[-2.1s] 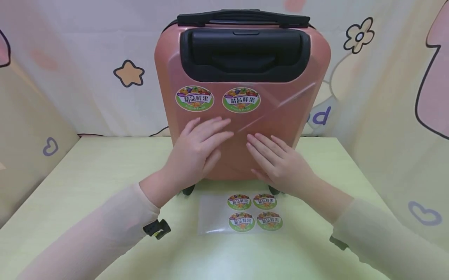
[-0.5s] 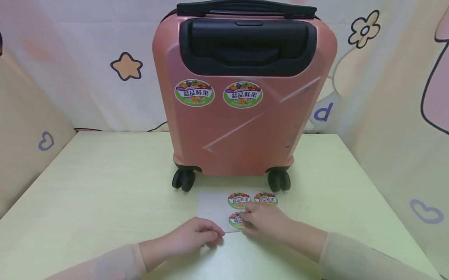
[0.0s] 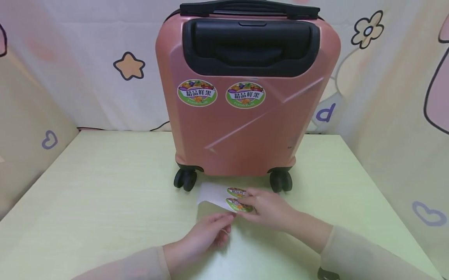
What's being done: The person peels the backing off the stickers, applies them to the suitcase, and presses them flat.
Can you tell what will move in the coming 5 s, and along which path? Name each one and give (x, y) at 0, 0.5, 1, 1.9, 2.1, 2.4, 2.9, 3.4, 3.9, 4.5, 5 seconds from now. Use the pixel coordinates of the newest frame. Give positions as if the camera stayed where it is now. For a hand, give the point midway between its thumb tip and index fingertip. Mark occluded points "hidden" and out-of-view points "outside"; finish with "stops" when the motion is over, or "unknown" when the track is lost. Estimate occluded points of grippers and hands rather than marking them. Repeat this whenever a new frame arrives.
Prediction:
oval fruit sticker: (239, 205) (239, 205) (239, 203) (244, 199) (243, 197) (246, 188) (242, 187) (232, 186) (229, 168) (225, 161) (222, 141)
left hand: (237, 212) (235, 208) (236, 205) (233, 212) (229, 215) (230, 216) (230, 209) (226, 187) (219, 174) (213, 164) (184, 131)
right hand: (240, 204) (239, 203) (238, 205) (244, 193) (247, 189) (252, 180) (248, 182) (238, 191) (247, 163) (243, 162) (241, 146)

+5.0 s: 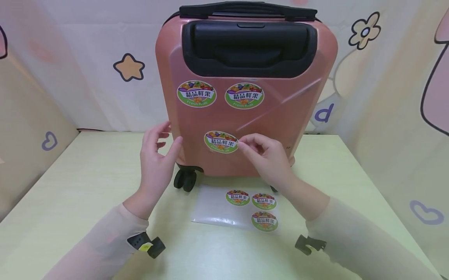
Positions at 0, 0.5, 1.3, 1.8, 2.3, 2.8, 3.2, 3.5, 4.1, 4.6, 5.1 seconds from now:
oval fruit sticker: (221, 142) (214, 130) (213, 125) stops
left hand: (184, 131) (182, 120) (188, 115) (187, 114) (186, 107) (191, 110) (194, 113) (189, 108) (192, 110) (193, 107) (188, 102)
right hand: (240, 146) (232, 135) stops

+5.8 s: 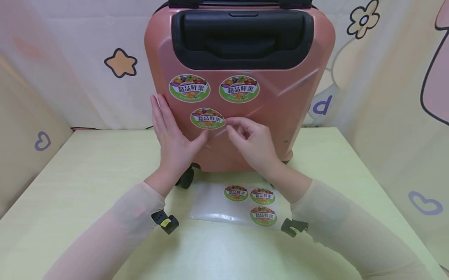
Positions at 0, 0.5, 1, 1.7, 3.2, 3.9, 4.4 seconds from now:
left hand: (190, 114) (189, 99) (196, 114) (194, 101) (203, 111) (181, 102) (181, 101)

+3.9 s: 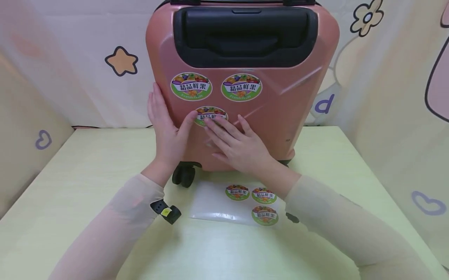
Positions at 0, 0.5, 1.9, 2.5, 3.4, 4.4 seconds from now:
left hand: (182, 100) (182, 100) (216, 119) (214, 149) (220, 190) (225, 190)
right hand: (212, 142) (228, 136) (242, 76) (242, 100) (242, 188) (242, 196)

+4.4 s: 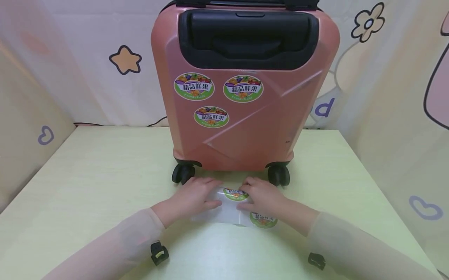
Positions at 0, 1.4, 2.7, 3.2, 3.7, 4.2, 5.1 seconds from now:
white sticker backing sheet: (236, 205) (240, 208) stops
oval fruit sticker: (236, 194) (238, 192) (241, 192) (244, 181) (243, 175) (235, 170) (234, 159)
left hand: (224, 189) (228, 193) (226, 213) (220, 215) (229, 184) (226, 174) (207, 155)
right hand: (241, 196) (242, 196) (247, 190) (252, 180) (251, 177) (244, 176) (249, 164)

